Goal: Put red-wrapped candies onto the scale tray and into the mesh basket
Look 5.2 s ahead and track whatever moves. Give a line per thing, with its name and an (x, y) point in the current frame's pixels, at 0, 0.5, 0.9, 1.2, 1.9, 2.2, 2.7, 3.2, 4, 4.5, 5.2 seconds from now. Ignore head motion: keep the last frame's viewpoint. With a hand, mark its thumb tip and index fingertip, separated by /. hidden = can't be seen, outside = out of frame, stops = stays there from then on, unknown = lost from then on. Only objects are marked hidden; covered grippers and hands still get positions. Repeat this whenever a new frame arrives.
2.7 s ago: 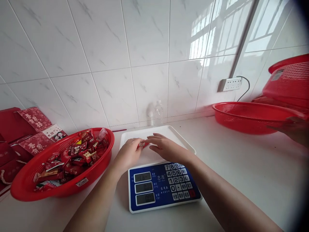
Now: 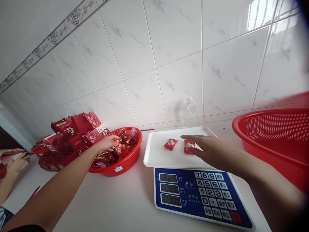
red candy with round white emblem: (189, 147) (189, 147) (189, 147) (189, 147) (189, 147) (189, 147) (189, 147) (189, 147) hidden hidden (198, 145)
large red patterned snack packet: hidden hidden hidden hidden hidden hidden (184, 157) (184, 157) (184, 157) (191, 158) (188, 159)
red candy with gold label: hidden hidden hidden hidden hidden (124, 129) (175, 137) (166, 134) (175, 136) (180, 140) (187, 146)
left hand: (120, 146)/(120, 139) (127, 152)/(131, 146) (129, 154)/(131, 149) (126, 159)/(131, 151) unknown
right hand: (189, 147)/(181, 137) (187, 147)/(181, 138) (188, 147)/(181, 138) (187, 148)/(179, 140) (188, 145)/(180, 137) (185, 144)/(177, 137) (182, 135)/(180, 137) (195, 136)/(186, 138) (194, 144)/(189, 143) (196, 146)/(191, 149) (201, 146)/(200, 146)

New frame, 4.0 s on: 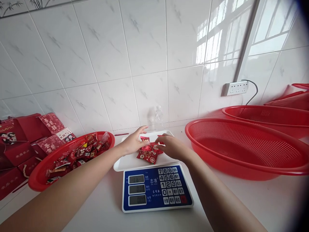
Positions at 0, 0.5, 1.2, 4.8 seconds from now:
red candy with round white emblem: hidden hidden (162, 146) (160, 153)
red candy with gold label: (145, 139) (149, 143) (154, 148) (154, 148)
left hand: (148, 142)/(149, 128) (152, 152)/(158, 149) (152, 152)/(152, 142) (81, 170)/(84, 167)
right hand: (158, 145)/(155, 145) (160, 147)/(157, 150) (164, 147)/(163, 147) (155, 141)/(154, 140)

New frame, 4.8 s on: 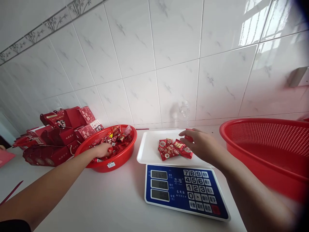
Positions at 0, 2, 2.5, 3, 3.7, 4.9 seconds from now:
dark red wrapped candy: hidden hidden hidden hidden (168, 128) (156, 128)
red candy with gold lettering: hidden hidden hidden (107, 136) (183, 128) (212, 120)
right hand: (183, 138)/(179, 137) (182, 140)/(179, 138) (182, 139)/(179, 137) (182, 139)/(178, 137) (178, 126)/(179, 131) (214, 111)/(213, 114)

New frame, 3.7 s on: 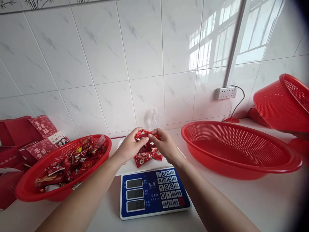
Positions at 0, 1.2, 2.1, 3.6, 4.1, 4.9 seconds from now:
dark red wrapped candy: (141, 135) (130, 137) hidden (122, 151) (130, 150) (133, 153)
red candy with gold lettering: (153, 135) (173, 125) (138, 155) (146, 143) (136, 147) (144, 147)
left hand: (148, 137)/(148, 131) (133, 126)/(134, 127) (134, 138)/(143, 139) (127, 141)/(128, 143) (139, 151)/(139, 149) (134, 144)/(132, 149)
right hand: (148, 133)/(150, 138) (173, 119)/(173, 121) (135, 148)/(131, 139) (147, 145)/(141, 141) (136, 147)/(135, 148) (134, 149)/(138, 152)

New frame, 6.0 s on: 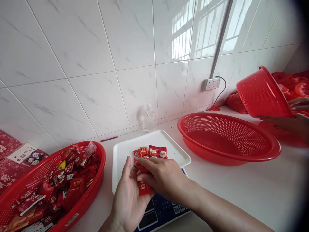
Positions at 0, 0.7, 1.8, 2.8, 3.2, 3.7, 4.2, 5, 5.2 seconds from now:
red candy with round white emblem: (163, 153) (163, 153) (163, 153) (160, 152) (178, 150) (205, 146) stops
large red patterned snack packet: hidden (145, 168) (145, 168) (145, 168) (145, 168) (145, 168) (149, 169) (152, 144) (162, 138)
red candy with gold label: (154, 151) (154, 151) (154, 151) (154, 151) (154, 151) (154, 151) (153, 147) (153, 140) (162, 136)
dark red wrapped candy: hidden (112, 155) (115, 152) (121, 156) (120, 157) (118, 155) (115, 157) stops
red candy with gold lettering: (143, 186) (106, 168) (108, 162) (114, 164) (113, 164) (110, 163) (107, 165) stops
left hand: (134, 159)/(146, 156) (98, 153)/(102, 158) (98, 152)/(109, 151) (110, 152)/(117, 150) (109, 152)/(116, 151) (106, 152)/(113, 150) (104, 153)/(112, 149) stops
right hand: (139, 174)/(137, 164) (139, 163)/(136, 157) (157, 175)/(149, 163) (160, 159)/(154, 154) (173, 137)/(166, 134) (167, 147)/(162, 138) (148, 179)/(140, 164) (149, 152)/(145, 146) (159, 139)/(157, 134)

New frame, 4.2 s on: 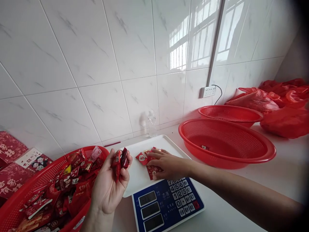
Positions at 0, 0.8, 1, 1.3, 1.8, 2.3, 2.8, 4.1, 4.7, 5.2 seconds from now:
large red patterned snack packet: (154, 171) (156, 147) (165, 141) (201, 132) (233, 153) stops
red candy with gold label: (157, 149) (157, 143) (165, 139) (201, 130) (218, 149) stops
small red and gold candy: (148, 154) (148, 154) (148, 154) (148, 154) (148, 156) (141, 158) hidden hidden hidden hidden
dark red wrapped candy: (124, 158) (126, 159) (124, 159) (123, 156) (124, 157) (126, 158) (131, 157) (142, 169) (154, 158) (154, 158)
red candy with gold lettering: (117, 166) (118, 166) (116, 167) (116, 165) (116, 166) (118, 166) (124, 172) (146, 172) (166, 148) (162, 155)
left hand: (113, 154)/(121, 150) (114, 156)/(121, 152) (112, 155)/(121, 151) (111, 153)/(120, 150) (114, 154)/(120, 150) (117, 154)/(123, 151) (126, 157)/(128, 152) (149, 166)/(139, 145) (142, 165)/(138, 146) (148, 167)/(152, 157)
right hand: (153, 180)/(145, 167) (153, 155)/(149, 150) (162, 143)/(160, 138) (196, 133)/(197, 127) (150, 158)/(147, 149) (137, 161)/(140, 156) (188, 130)/(190, 130) (146, 162)/(142, 167) (165, 148)/(159, 143) (161, 157)/(157, 155)

